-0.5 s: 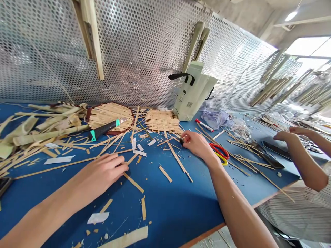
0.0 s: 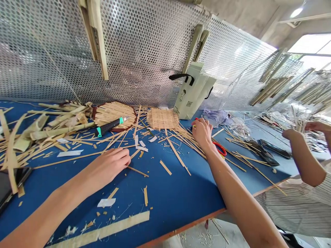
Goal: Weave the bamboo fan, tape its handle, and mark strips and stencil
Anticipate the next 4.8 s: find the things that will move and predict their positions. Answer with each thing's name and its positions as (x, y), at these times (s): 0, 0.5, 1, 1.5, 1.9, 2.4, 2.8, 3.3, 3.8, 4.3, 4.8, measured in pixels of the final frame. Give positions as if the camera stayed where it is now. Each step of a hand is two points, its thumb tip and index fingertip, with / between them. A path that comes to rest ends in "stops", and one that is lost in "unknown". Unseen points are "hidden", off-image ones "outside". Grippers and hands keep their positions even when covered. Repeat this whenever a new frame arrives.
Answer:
short flat bamboo strip: (134, 170) (129, 147) (128, 148) (129, 148) (127, 146) (129, 148) (133, 155) (140, 158) (138, 153) stops
left hand: (125, 162)/(126, 168) (121, 153)/(125, 155) (120, 150)/(126, 145) (119, 149)/(124, 149) (117, 147)/(119, 153) (122, 150)/(121, 156) (128, 154)/(129, 158) (132, 161)/(132, 165) (53, 178)/(35, 159) (50, 185)/(40, 170) (87, 150)/(78, 146)
right hand: (194, 129)/(190, 126) (179, 140)/(175, 133) (186, 134)/(182, 132) (157, 146)/(152, 142) (154, 145)/(151, 138) (163, 139)/(161, 142) (153, 147)/(152, 145) (148, 156)/(148, 160) (152, 153)/(153, 157) stops

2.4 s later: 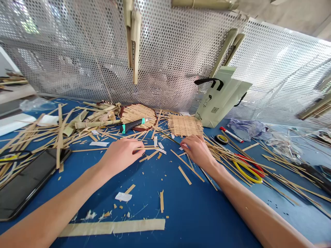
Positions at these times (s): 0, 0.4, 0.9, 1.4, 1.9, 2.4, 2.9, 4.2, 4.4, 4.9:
short flat bamboo strip: (148, 148) (152, 155) (159, 160) (156, 155) (157, 152) (157, 152) (157, 152) (156, 155) (145, 146) (142, 146)
left hand: (142, 148)/(140, 154) (148, 153)/(147, 158) (150, 161)/(150, 165) (85, 162)/(76, 143) (82, 168)/(77, 153) (113, 143)/(106, 139) (102, 138)/(95, 133) (145, 151)/(145, 151) (141, 148)/(142, 149) (137, 142)/(136, 143)
right hand: (183, 144)/(180, 148) (173, 150)/(172, 148) (167, 159)/(166, 163) (170, 157)/(171, 162) (171, 155)/(171, 159) (170, 155)/(171, 159) (170, 156)/(171, 159) (170, 158)/(173, 159) (180, 150)/(180, 149) (198, 141)/(199, 135)

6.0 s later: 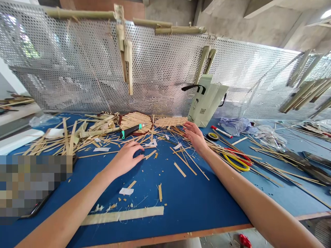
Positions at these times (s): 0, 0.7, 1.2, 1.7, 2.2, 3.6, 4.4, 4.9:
left hand: (144, 154)/(146, 151) (53, 188)/(55, 175) (12, 201)/(18, 189) (24, 198)/(25, 185) (20, 196)/(25, 185) (29, 195)/(29, 181) (17, 202)/(25, 185) (15, 205)/(24, 185)
right hand: (185, 129)/(184, 122) (178, 135)/(181, 127) stops

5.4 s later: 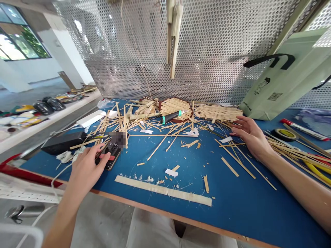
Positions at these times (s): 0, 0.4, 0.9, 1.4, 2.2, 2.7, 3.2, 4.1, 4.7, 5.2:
left hand: (107, 152)/(103, 145) (110, 152)/(106, 145) (125, 146)/(119, 137) (122, 149)/(112, 136) (106, 153)/(102, 142) (118, 156)/(115, 149) (118, 156)/(112, 146) (117, 157)/(113, 152) (117, 154)/(107, 142) (120, 148)/(109, 130)

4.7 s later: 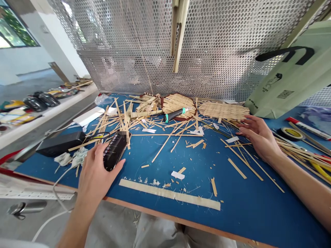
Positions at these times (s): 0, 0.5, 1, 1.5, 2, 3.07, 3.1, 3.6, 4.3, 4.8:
unbordered woven bamboo fan panel: (224, 111) (224, 111) (224, 111) (224, 110) (235, 110) (180, 108) stops
left hand: (120, 157)/(108, 143) (122, 149)/(110, 130) (123, 145)/(113, 128) (150, 121)/(147, 113) (198, 123)/(191, 123) (166, 111)/(155, 107) (168, 112)/(156, 107) (195, 126)/(190, 127) (194, 128)/(189, 127) (192, 127)/(188, 126)
right hand: (234, 129)/(244, 118) (234, 130)/(244, 117) (235, 129)/(243, 117) (244, 122)/(244, 117) (277, 119)/(281, 122) (205, 119)/(203, 123) (206, 121)/(205, 124) (243, 129)/(243, 124) (259, 120)/(250, 122) (244, 119)/(240, 121)

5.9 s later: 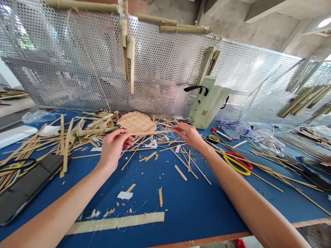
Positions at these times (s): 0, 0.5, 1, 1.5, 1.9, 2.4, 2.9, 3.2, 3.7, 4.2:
thin bamboo strip: (153, 133) (153, 133) (147, 148) (148, 155) stops
narrow bamboo strip: hidden hidden hidden (180, 143) (179, 138) (166, 139) (157, 148) (159, 147) (157, 141) (154, 141)
left hand: (132, 132)/(131, 135) (127, 132)/(126, 132) (139, 151)/(141, 149) (136, 152)/(137, 156) (137, 152)/(138, 155) (145, 148)/(147, 143) (150, 154)/(154, 145) (147, 151)/(152, 146) (138, 141)/(136, 146) (143, 144)/(141, 147)
right hand: (175, 131)/(171, 130) (176, 132)/(175, 134) (187, 138)/(187, 133) unknown

